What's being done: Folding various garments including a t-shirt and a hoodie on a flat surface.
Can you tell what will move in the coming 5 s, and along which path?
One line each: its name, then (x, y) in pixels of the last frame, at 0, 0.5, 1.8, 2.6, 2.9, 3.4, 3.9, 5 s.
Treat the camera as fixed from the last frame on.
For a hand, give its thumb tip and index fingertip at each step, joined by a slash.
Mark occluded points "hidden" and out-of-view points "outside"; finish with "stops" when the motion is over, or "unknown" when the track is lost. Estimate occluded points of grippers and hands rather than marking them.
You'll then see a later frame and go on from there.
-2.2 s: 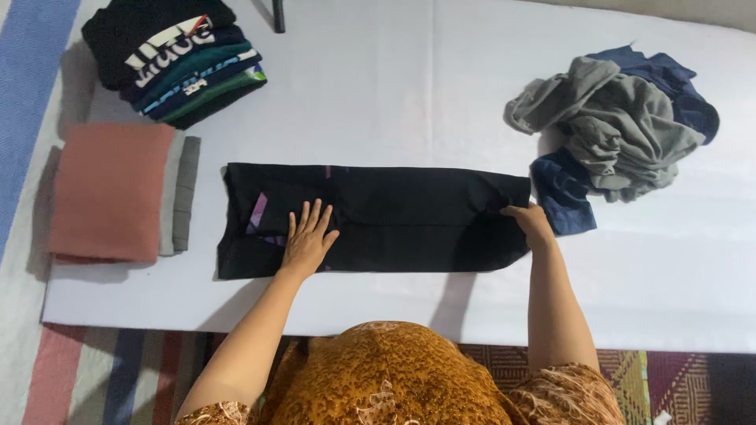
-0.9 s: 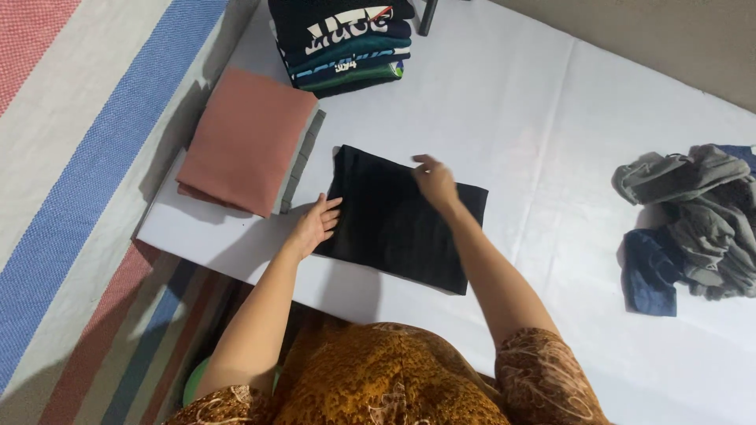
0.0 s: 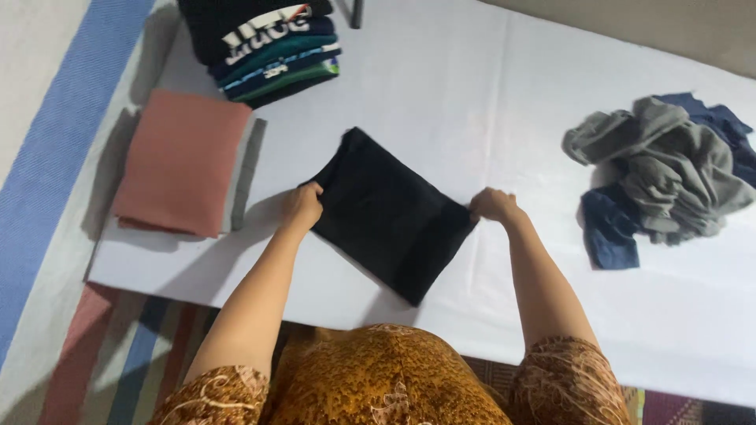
black t-shirt with purple print: (387, 215) (406, 224) (398, 222) (398, 218) (398, 216) (403, 199) stops
left hand: (313, 201)/(320, 192) (344, 185)/(340, 177) (329, 198)/(321, 184) (343, 172)/(336, 157) (340, 170)/(334, 156) (348, 180)/(344, 159) (387, 212)/(378, 179) (376, 199)/(372, 170)
right hand: (474, 216)/(472, 213) (462, 241)/(459, 235) (424, 171)/(427, 169) (439, 169)/(444, 173) (441, 164)/(445, 164) (445, 166)/(455, 161) (400, 201)/(414, 171) (410, 179)/(420, 154)

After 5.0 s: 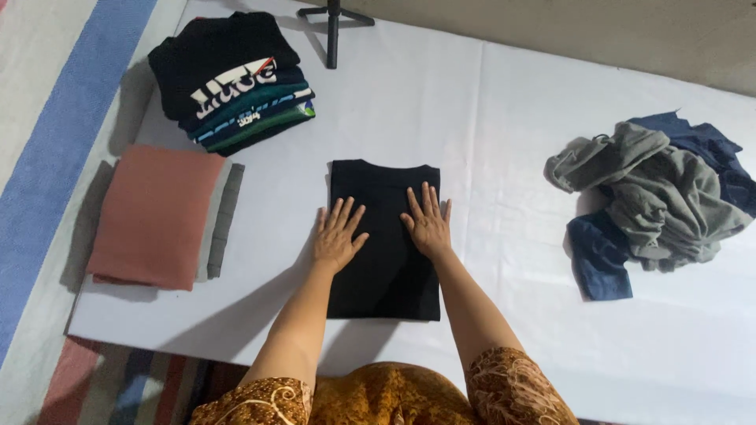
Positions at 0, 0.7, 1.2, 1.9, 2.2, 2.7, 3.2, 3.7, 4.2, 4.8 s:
black t-shirt with purple print: (384, 241) (384, 241) (384, 241) (384, 241) (384, 241) (384, 241) (387, 252) (391, 260) (391, 249) (389, 248)
left hand: (369, 235)/(363, 206) (376, 271)/(370, 242) (369, 277)/(369, 248) (381, 322)/(392, 295) (336, 267)/(359, 257) (329, 266)/(354, 258) (338, 259)/(350, 258) (337, 266)/(350, 260) (355, 262)/(341, 242) (337, 242)/(331, 239)
right hand: (402, 214)/(411, 188) (393, 256)/(410, 228) (420, 266)/(433, 236) (421, 293)/(422, 259) (459, 269)/(440, 251) (446, 266)/(432, 251) (439, 258)/(431, 249) (451, 262)/(439, 259) (446, 244)/(443, 256) (440, 249)/(443, 258)

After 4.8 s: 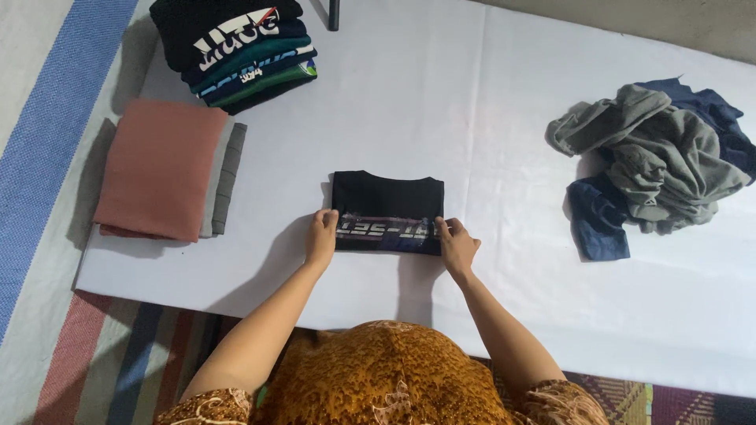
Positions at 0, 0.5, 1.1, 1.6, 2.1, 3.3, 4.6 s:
left hand: (335, 211)/(330, 209) (333, 212)/(329, 215) (387, 226)/(379, 194) (370, 213)/(363, 183) (368, 230)/(357, 201) (342, 229)/(325, 204) (358, 212)/(354, 185)
right hand: (439, 218)/(441, 228) (443, 222)/(445, 229) (396, 213)/(407, 185) (401, 214)/(425, 188) (408, 218)/(425, 187) (407, 212)/(432, 189) (433, 207)/(456, 190)

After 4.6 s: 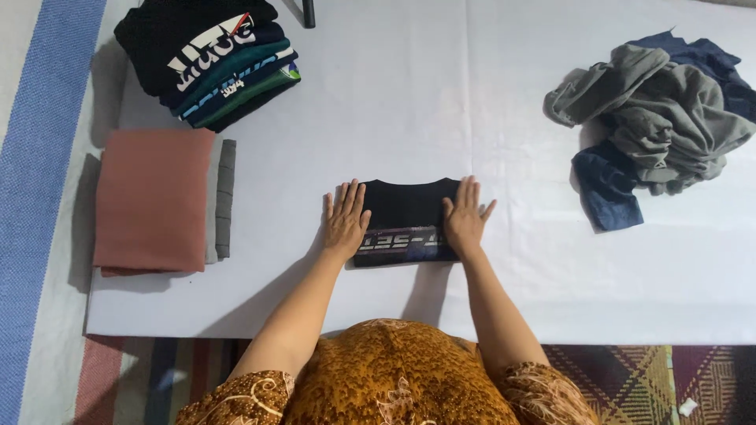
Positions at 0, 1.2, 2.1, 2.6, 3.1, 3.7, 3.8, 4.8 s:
black t-shirt with purple print: (404, 222) (404, 222) (404, 222) (404, 222) (405, 227) (425, 206) (450, 180) (418, 204)
left hand: (369, 212)/(361, 184) (370, 213)/(363, 187) (420, 241)/(410, 207) (383, 237)/(375, 205) (363, 237)/(354, 205) (361, 233)/(348, 203) (360, 232)/(348, 203) (350, 224)/(349, 211)
right hand: (443, 198)/(465, 178) (385, 233)/(398, 200) (426, 217)/(444, 192) (428, 216)/(444, 191) (446, 221)/(463, 220) (468, 190)/(465, 174) (482, 167)/(480, 149) (479, 186)/(478, 175)

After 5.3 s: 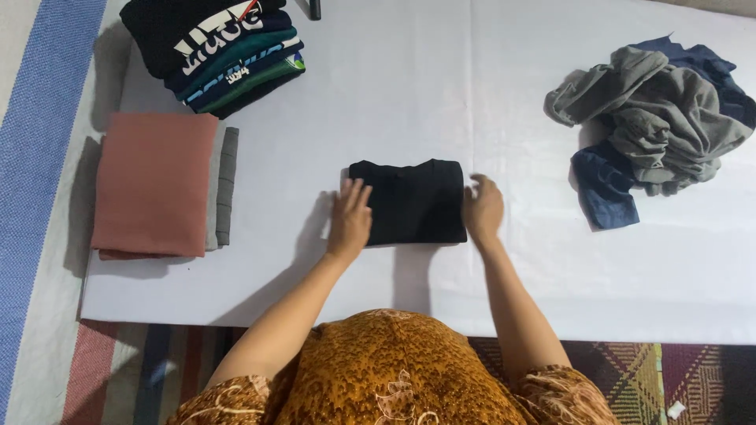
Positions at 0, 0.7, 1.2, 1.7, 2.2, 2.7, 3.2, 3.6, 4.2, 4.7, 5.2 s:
black t-shirt with purple print: (408, 204) (408, 204) (408, 204) (408, 204) (408, 204) (408, 204) (408, 204) (408, 204) (408, 204) (369, 204) (382, 209)
left hand: (367, 206)/(365, 186) (388, 206)/(371, 176) (395, 184)/(398, 165) (398, 170)/(394, 172) (392, 194)/(398, 185) (385, 196)/(368, 168) (378, 203)/(360, 174) (370, 222)/(357, 193) (397, 223)/(375, 190) (346, 197)/(326, 183) (356, 212)/(341, 205)
right hand: (468, 187)/(474, 175) (422, 200)/(444, 172) (427, 195)/(448, 170) (428, 195)/(449, 170) (427, 194)/(447, 170) (426, 196)/(446, 172) (407, 196)/(429, 170) (408, 217)/(422, 188) (400, 217)/(417, 186) (415, 214)/(435, 187) (440, 217)/(451, 213)

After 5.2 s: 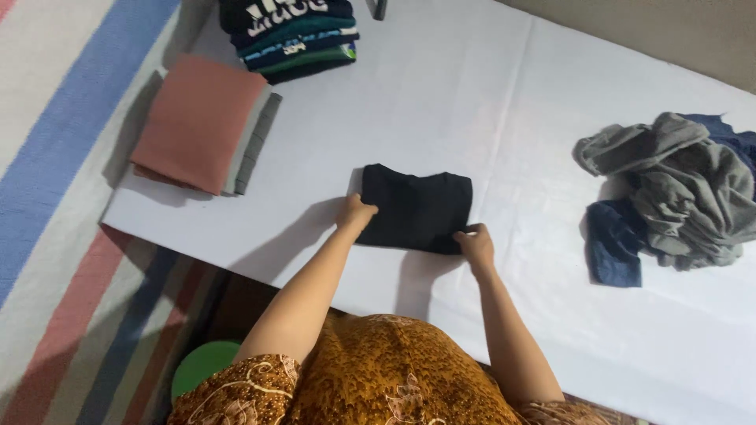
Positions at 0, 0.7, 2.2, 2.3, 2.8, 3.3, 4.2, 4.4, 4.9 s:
black t-shirt with purple print: (413, 210) (347, 164) (189, 142) (188, 142) (185, 110) stops
left hand: (375, 210)/(362, 200) (317, 170)/(302, 157) (145, 181)/(129, 185) (145, 183)/(104, 190) (234, 114)/(217, 87) (237, 111)/(227, 89) (305, 136)/(310, 120) (352, 166)/(361, 155) (355, 189)/(362, 181)
right hand: (456, 233)/(466, 232) (422, 171)/(417, 159) (263, 96)/(267, 83) (269, 95)/(268, 86) (359, 137)/(351, 135) (434, 182)/(434, 169) (484, 204)/(485, 189) (534, 200)/(541, 185) (618, 208)/(659, 215)

